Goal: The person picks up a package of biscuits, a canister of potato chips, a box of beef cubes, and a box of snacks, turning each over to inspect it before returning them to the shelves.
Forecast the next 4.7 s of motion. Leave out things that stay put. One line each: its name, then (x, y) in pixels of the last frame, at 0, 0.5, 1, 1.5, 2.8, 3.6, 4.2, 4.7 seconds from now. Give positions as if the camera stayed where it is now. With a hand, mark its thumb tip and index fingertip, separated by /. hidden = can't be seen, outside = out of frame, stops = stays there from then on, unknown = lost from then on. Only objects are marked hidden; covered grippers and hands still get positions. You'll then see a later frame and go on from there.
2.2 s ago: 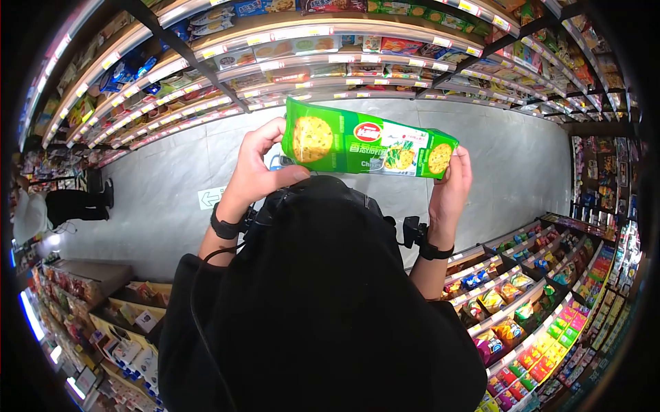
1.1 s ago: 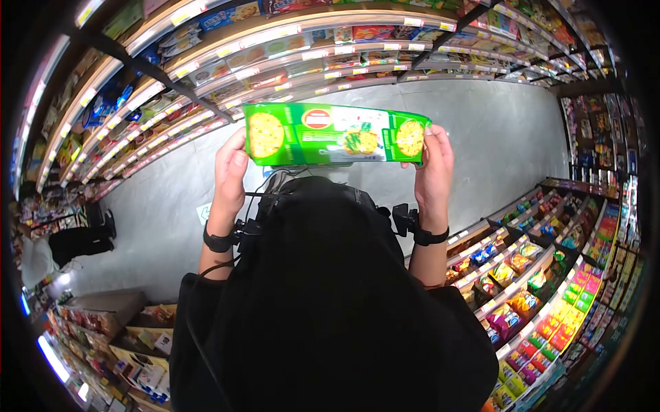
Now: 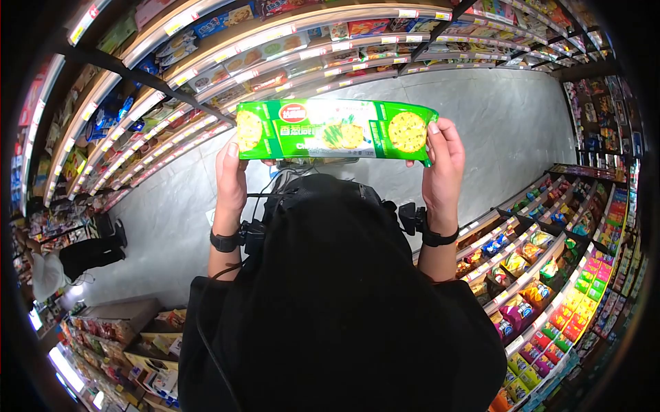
green chive biscuit package: (334, 130) (335, 132) (334, 138) (328, 146) (256, 77) (362, 68) outside (341, 2)
left hand: (229, 144)/(260, 136) (231, 146)/(263, 139) (218, 157)/(253, 142) (203, 173)/(230, 144) (204, 109)/(206, 97) (360, 82)/(338, 69) (328, 119)/(323, 120) (327, 129)/(322, 129)
right hand: (433, 125)/(426, 124) (434, 129)/(426, 127) (446, 132)/(436, 129) (446, 132)/(435, 125) (289, 35)/(296, 20) (394, 58)/(377, 44) outside outside

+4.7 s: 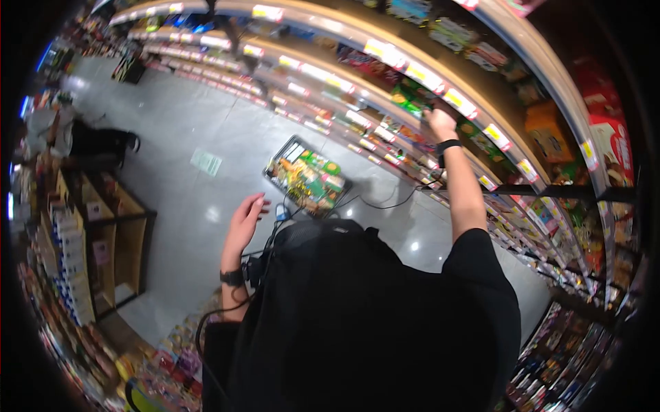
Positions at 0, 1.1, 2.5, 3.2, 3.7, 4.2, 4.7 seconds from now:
green chive biscuit package: (411, 101) (423, 110) stops
green chive biscuit package: (321, 165) (316, 159) (308, 213) (387, 244) (335, 208) (392, 207) (482, 217)
left hand: (259, 200)/(264, 195) (252, 298)/(259, 299) (250, 219)/(258, 201) (317, 271)/(321, 239) (245, 231)/(257, 195) (297, 224)/(316, 186) (459, 226)/(454, 203)
right hand: (424, 110)/(432, 102) (327, 174)/(334, 162) (350, 272)/(366, 238) (441, 294)/(468, 264) (402, 278)/(425, 223) (448, 276)/(474, 228) (516, 254)/(536, 225)

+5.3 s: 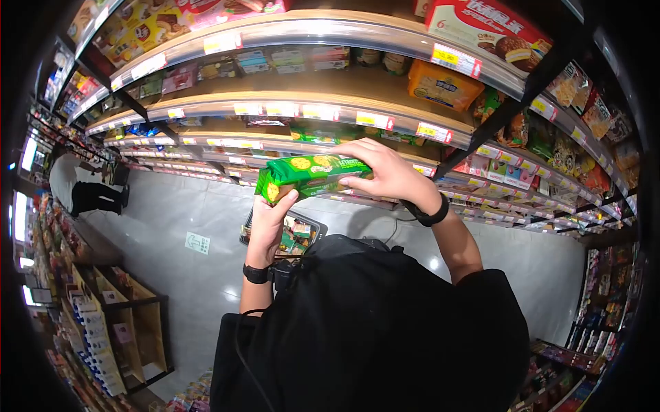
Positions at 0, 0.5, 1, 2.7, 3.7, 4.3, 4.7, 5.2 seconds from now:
green chive biscuit package: (315, 175) (346, 184) (385, 141) (393, 143) stops
green potato chip canister: hidden hidden hidden (287, 238) (287, 238) (280, 237) (262, 255) (230, 237)
left hand: (294, 192)/(290, 174) (266, 213)/(274, 201) (247, 226)/(260, 218) (273, 292)/(281, 301) (284, 327)/(281, 318) (270, 331)/(267, 321) (258, 318)/(259, 311) (122, 258)/(126, 260)
right hand: (346, 184)/(336, 152) (363, 188)/(359, 169) (397, 147)/(401, 137) (328, 265)/(329, 274) (288, 249)/(299, 238) (273, 236)/(291, 237) (260, 257)/(272, 242) (233, 260)/(242, 222)

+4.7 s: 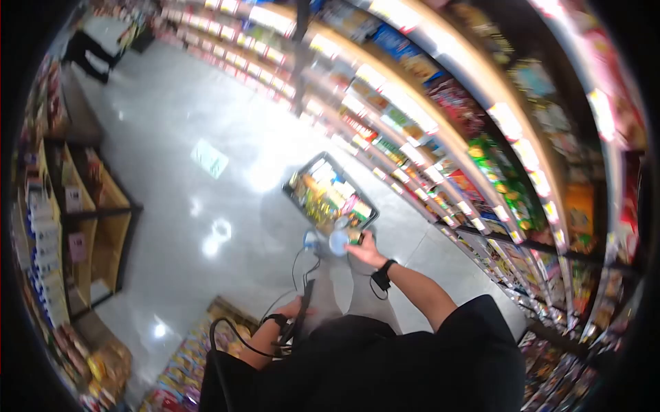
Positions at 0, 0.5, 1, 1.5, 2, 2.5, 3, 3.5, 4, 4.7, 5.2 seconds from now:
green potato chip canister: (345, 241) (443, 273) (524, 335) (513, 378) (475, 394) (508, 386) (533, 356) (542, 271) (545, 244) (562, 199) (564, 167)
left hand: (313, 313)/(303, 298) (393, 401)/(403, 398) unknown
right hand: (347, 246)/(363, 231) (427, 303)/(475, 270) (494, 354)/(535, 395) outside outside (508, 409)/outside (531, 380)/(543, 396) (547, 304)/(565, 300) (570, 273)/(575, 245) (577, 225)/(592, 212) (576, 188)/(590, 169)

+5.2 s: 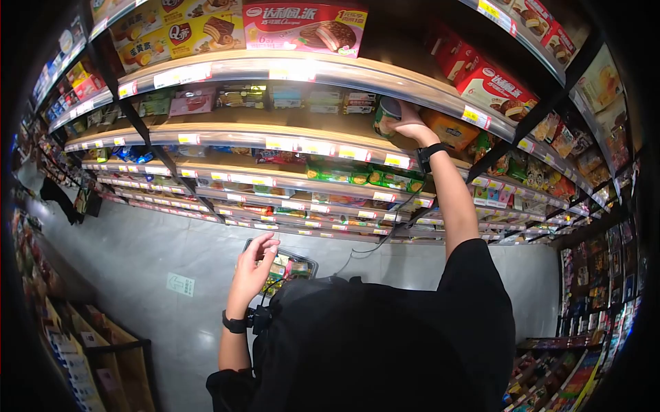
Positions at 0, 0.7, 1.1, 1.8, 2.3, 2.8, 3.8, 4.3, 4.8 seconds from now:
green potato chip canister: hidden hidden (260, 280) (279, 279) (273, 278) (243, 252) (306, 277) (324, 271) (328, 266)
left hand: (274, 249)/(273, 235) (263, 267)/(262, 254) (230, 293)/(232, 292) (307, 345)/(290, 340) (298, 338)/(284, 332) (254, 272)/(232, 231) (341, 293)/(266, 271) (348, 296)/(285, 257) (353, 293)/(290, 253)
right hand: (386, 124)/(391, 95) (381, 125)/(386, 105) (312, 260)/(308, 257) (286, 290)/(284, 274) (284, 279)/(287, 272) (282, 228)/(262, 239) (332, 240)/(297, 241) (350, 221)/(327, 250) (352, 218)/(334, 250)

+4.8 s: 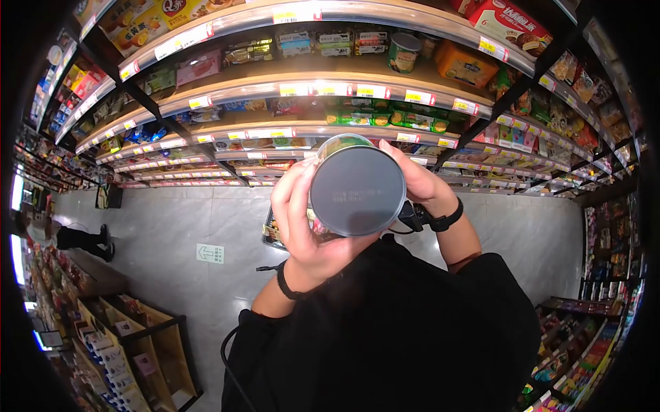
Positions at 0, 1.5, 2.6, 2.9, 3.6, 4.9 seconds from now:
green potato chip canister: (356, 184) (447, 93) (434, 61) (431, 59) (410, 62) hidden
left hand: (386, 218)/(310, 165) (373, 196)/(368, 167) (359, 223)/(345, 191) (354, 224)/(340, 194) (252, 238)/(252, 236) (329, 300)/(332, 290)
right hand: (377, 137)/(361, 175) (439, 105)/(458, 79) (439, 71)/(438, 48) (438, 68)/(436, 45) (345, 209)/(344, 205) (320, 227)/(318, 210)

